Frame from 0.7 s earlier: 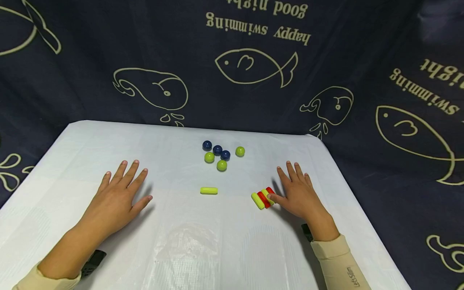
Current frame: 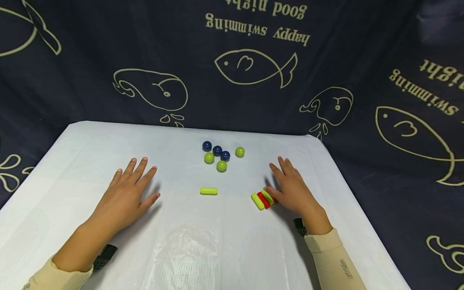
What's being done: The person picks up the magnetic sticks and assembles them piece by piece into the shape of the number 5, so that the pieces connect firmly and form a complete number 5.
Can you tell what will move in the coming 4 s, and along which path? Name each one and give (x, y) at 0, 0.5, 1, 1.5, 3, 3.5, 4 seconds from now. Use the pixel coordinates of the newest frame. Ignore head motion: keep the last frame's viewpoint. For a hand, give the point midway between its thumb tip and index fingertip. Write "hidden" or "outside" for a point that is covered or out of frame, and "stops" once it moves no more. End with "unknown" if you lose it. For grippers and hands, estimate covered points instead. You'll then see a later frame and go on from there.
green magnetic ball: (222, 166) (222, 166) (222, 166) (221, 166) (228, 183) (227, 186) (225, 188)
left hand: (157, 183) (182, 180) (205, 185) (209, 187) stops
right hand: (269, 178) (246, 166) (226, 164) (222, 166) (227, 183) (227, 186) (224, 187)

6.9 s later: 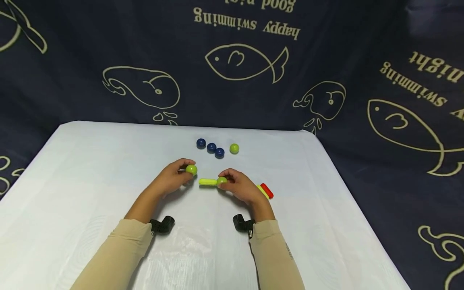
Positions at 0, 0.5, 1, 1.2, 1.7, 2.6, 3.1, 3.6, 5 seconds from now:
green magnetic ball: (191, 170) (184, 178) (191, 181) stops
yellow-green magnetic stick: hidden hidden hidden hidden hidden (254, 202) (251, 198) (246, 198) (212, 198)
left hand: (193, 169) (187, 177) (192, 179) stops
right hand: (219, 183) (219, 183) (218, 183) (218, 183) (218, 182) (230, 177) (244, 187) (241, 189) (210, 194)

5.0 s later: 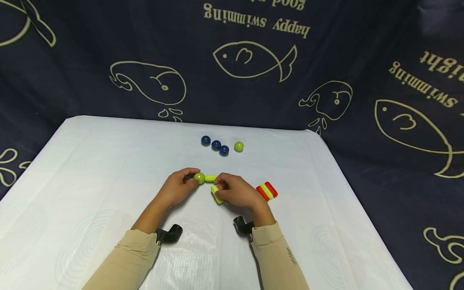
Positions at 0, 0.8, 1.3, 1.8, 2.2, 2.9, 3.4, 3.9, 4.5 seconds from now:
yellow-green magnetic stick: (218, 195) (201, 193) stops
right hand: (216, 191) (202, 190) (202, 190) (202, 190) (204, 189) (230, 161) (239, 141) (237, 143) (239, 148)

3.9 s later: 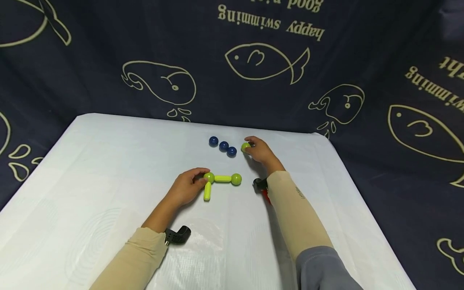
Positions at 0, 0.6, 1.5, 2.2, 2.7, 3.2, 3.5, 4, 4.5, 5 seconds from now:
green magnetic ball: (246, 147) (248, 151) (232, 180) (212, 203) (205, 206) stops
right hand: (246, 144) (247, 150) (233, 179) (212, 204) (210, 208) stops

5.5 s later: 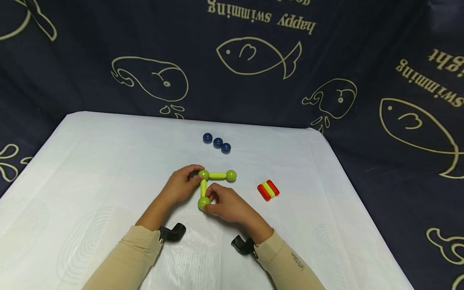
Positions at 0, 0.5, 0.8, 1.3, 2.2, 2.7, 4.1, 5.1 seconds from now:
red magnetic stick: (264, 193) (264, 193) (264, 193) (264, 193) (263, 193) (256, 192) (251, 199) (227, 201)
left hand: (202, 174) (203, 173) (202, 173) (202, 172) (204, 197) (204, 206) stops
right hand: (205, 205) (206, 205) (205, 204) (208, 202) (264, 189) (256, 194) (251, 202) (230, 201)

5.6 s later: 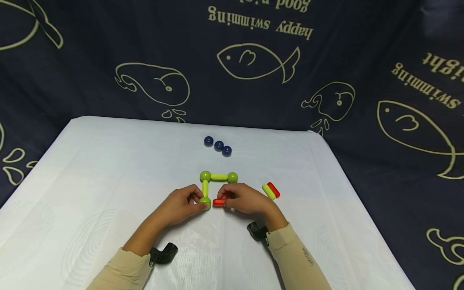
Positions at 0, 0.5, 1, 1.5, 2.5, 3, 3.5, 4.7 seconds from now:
dark blue magnetic ball: (227, 151) (227, 151) (227, 151) (227, 151) (227, 151) (227, 155) (234, 158) (235, 205)
right hand: (223, 203) (221, 204) (222, 205) (223, 199) (229, 151) (225, 154) (233, 157) (235, 206)

